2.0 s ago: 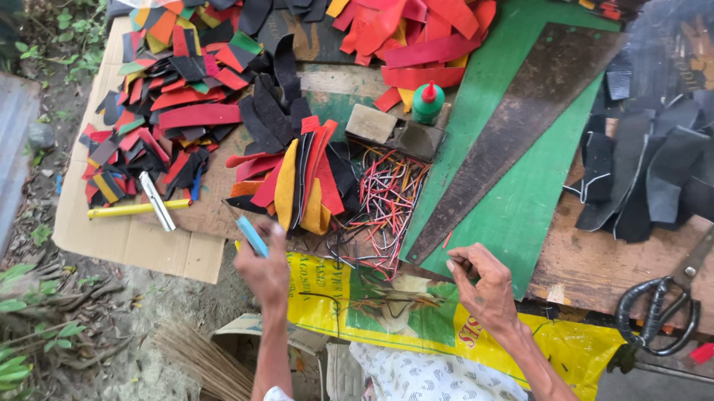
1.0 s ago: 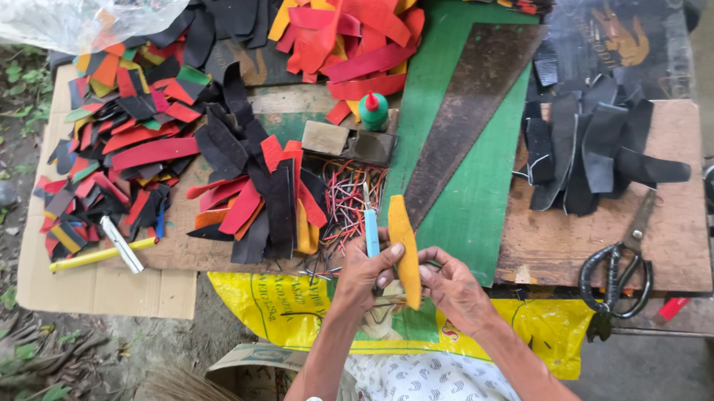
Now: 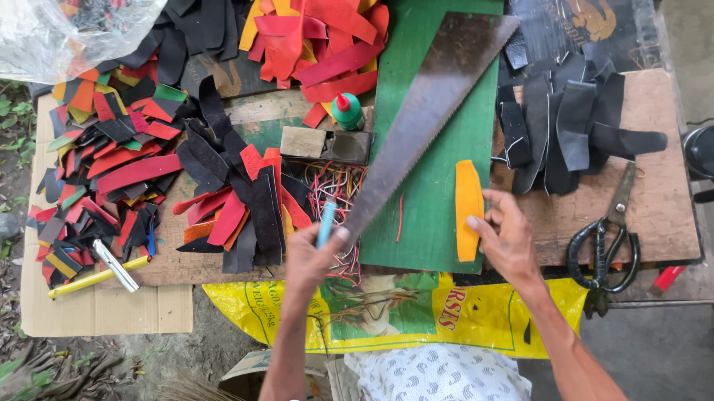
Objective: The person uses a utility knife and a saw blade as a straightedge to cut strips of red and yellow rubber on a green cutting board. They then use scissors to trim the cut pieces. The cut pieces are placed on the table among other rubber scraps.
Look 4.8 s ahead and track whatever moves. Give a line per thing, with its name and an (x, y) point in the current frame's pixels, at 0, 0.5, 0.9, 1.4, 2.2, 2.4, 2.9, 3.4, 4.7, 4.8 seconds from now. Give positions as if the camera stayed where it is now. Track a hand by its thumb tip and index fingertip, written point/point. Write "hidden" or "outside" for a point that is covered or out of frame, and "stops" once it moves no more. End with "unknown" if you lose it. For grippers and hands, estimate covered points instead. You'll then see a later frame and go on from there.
light blue utility knife: (326, 223) (294, 202) (296, 201) (300, 198) (304, 199) (303, 199) (304, 198) (316, 204) (375, 281) (375, 282)
rusty saw blade: (430, 109) (423, 100) (426, 99) (429, 97) (429, 96) (428, 95) (430, 97) (436, 100) (439, 139) (439, 140)
yellow rubber strip: (469, 209) (416, 210) (408, 219) (443, 191) (418, 196) (389, 246) (421, 221) (418, 205) (406, 203) (406, 203)
left hand: (348, 228)/(346, 233) (315, 208)/(318, 212) (317, 207)/(320, 210) (321, 206)/(325, 210) (323, 207)/(327, 209) (322, 204)/(326, 207) (326, 207)/(328, 209) (336, 214)/(339, 217) (392, 282)/(395, 283) (392, 283)/(395, 285)
right hand: (472, 222)/(484, 197) (423, 216)/(429, 193) (416, 224)/(418, 203) (449, 193)/(450, 175) (425, 190)/(425, 169) (402, 245)/(395, 219) (431, 231)/(435, 206) (414, 255)/(426, 202) (411, 212)/(417, 178) (411, 211)/(417, 177)

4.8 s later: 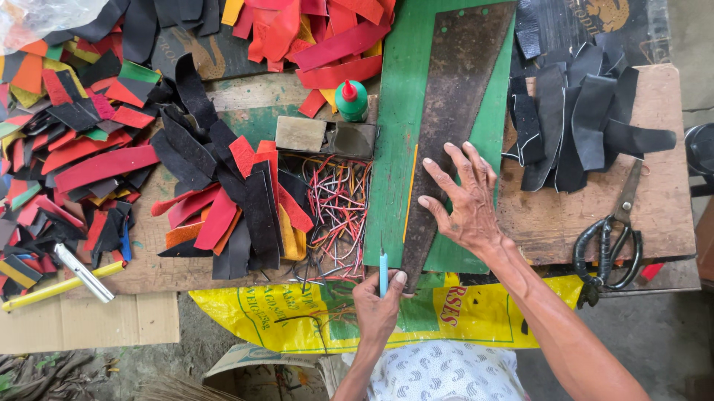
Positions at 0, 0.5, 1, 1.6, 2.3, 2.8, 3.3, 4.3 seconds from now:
light blue utility knife: (384, 273) (384, 270) (386, 271) (384, 270) (378, 279) (391, 206) (392, 195) (414, 171)
left hand: (402, 273)/(404, 274) (403, 273)/(407, 276) (405, 272)/(407, 275) (403, 269)/(406, 275) (393, 279)/(396, 283) (394, 217)/(392, 200) (404, 202)/(392, 184) (415, 177)/(415, 168)
right hand: (421, 200)/(427, 162) (425, 197)/(428, 160) (424, 203)/(428, 159) (417, 223)/(427, 158) (418, 218)/(427, 157) (426, 218)/(428, 157) (428, 216)/(429, 157) (437, 213)/(428, 156)

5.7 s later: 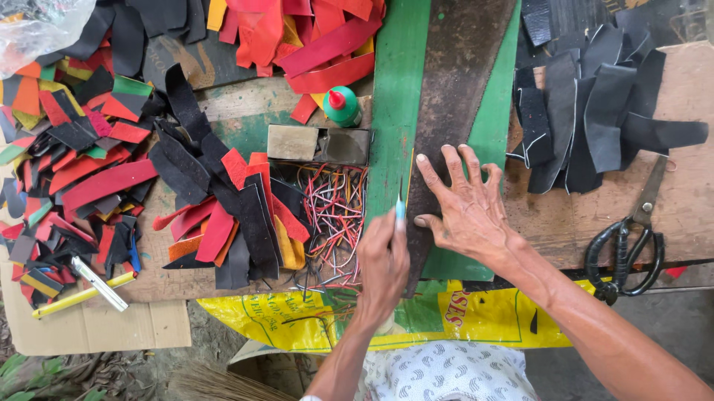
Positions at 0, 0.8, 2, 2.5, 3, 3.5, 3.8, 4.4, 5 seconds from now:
light blue utility knife: (399, 212) (410, 182) (409, 174) (410, 184) (397, 234) (410, 175) (410, 177) (407, 219) (404, 189)
left hand: (399, 223)/(398, 207) (411, 192)/(416, 179) (410, 181)/(412, 171) (411, 202)/(413, 192) (398, 247)/(397, 229) (413, 184)/(414, 173) (411, 184)/(414, 180) (408, 235)/(413, 218) (404, 200)/(404, 186)

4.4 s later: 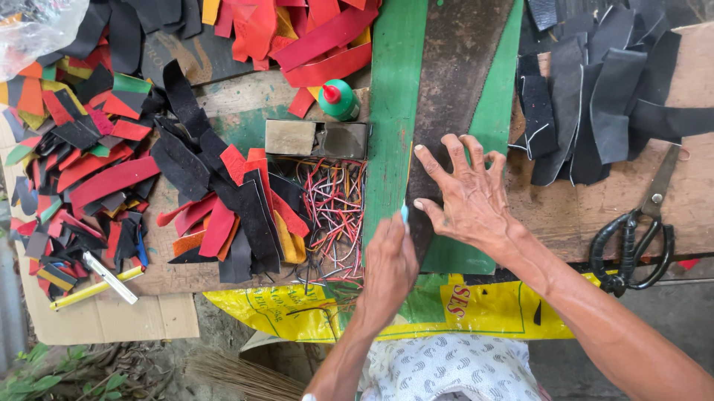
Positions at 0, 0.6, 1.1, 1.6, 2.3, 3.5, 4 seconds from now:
light blue utility knife: (404, 215) (402, 185) (409, 170) (410, 173) (384, 294) (344, 284) (338, 283)
rusty saw blade: (448, 105) (450, 105) (451, 99) (452, 99) (446, 116) (445, 82) (445, 82)
yellow rubber strip: hidden hidden hidden hidden hidden (447, 230) (419, 218)
left hand: (404, 231)/(408, 214) (399, 196)/(400, 182) (407, 179)/(409, 167) (409, 187)/(412, 178) (398, 285)/(382, 262) (401, 253)/(390, 229) (409, 222)/(404, 198)
right hand: (423, 209)/(421, 151) (423, 211)/(419, 152) (426, 207)/(420, 149) (427, 206)/(422, 150) (419, 204)/(434, 151) (462, 214)/(461, 179) (616, 254)/(649, 240)

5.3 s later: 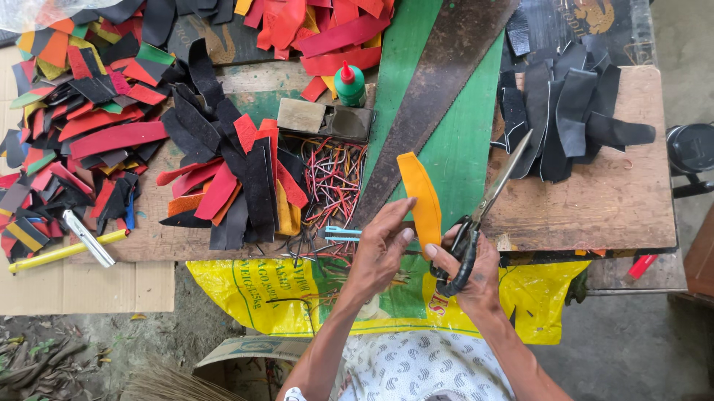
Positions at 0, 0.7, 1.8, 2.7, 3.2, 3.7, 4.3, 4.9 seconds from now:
light blue utility knife: (350, 235) (350, 235) (350, 235) (350, 235) (350, 235) (350, 235) (350, 235) (373, 234)
yellow rubber strip: (422, 203) (417, 216) (407, 232) (423, 250) (377, 204) (307, 1) stops
black-handled scissors: (473, 227) (469, 235) (448, 271) (445, 268) (518, 229) (501, 201) (483, 197) (521, 183)
red rubber strip: hidden hidden hidden hidden hidden hidden (228, 160) (438, 162)
left hand: (412, 235)/(414, 199) (414, 219)/(403, 198) (411, 220)/(411, 202) (427, 241)/(429, 213) (363, 192)/(359, 171) (274, 165)/(269, 157) (212, 196)/(198, 178) (405, 238)/(394, 216)
right hand: (429, 249)/(446, 239) (426, 263)/(443, 252) (421, 295)/(439, 287) (429, 282)/(435, 289) (501, 253)/(529, 247) (505, 229)/(520, 211) (498, 228)/(516, 203) (485, 192)/(484, 187)

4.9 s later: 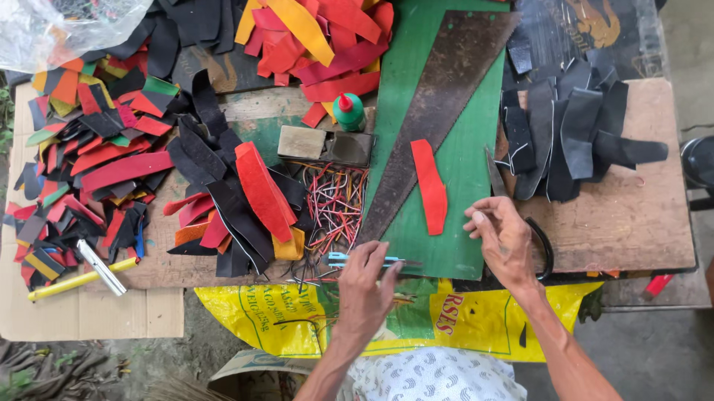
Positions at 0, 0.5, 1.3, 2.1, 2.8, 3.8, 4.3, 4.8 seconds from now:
light blue utility knife: (366, 261) (338, 251) (319, 242) (301, 227) (301, 229) (308, 230) (350, 286) (364, 307)
rusty saw blade: (435, 102) (431, 111) (426, 107) (418, 101) (416, 100) (422, 100) (434, 129) (437, 146)
red rubber strip: (430, 187) (430, 187) (420, 183) (428, 173) (415, 191) (412, 194) (403, 199) (394, 203)
left hand: (398, 263)/(386, 242) (346, 256)/(337, 248) (345, 234)/(344, 230) (322, 212)/(327, 212) (322, 216)/(327, 212) (331, 220)/(335, 212) (371, 275)/(375, 269) (384, 290)/(387, 286)
right hand: (477, 213)/(476, 207) (445, 191)/(443, 189) (433, 236)/(421, 219) (392, 226)/(387, 193) (430, 211)/(425, 193) (404, 247)/(416, 206) (413, 240)/(413, 221) (406, 214)/(408, 179)

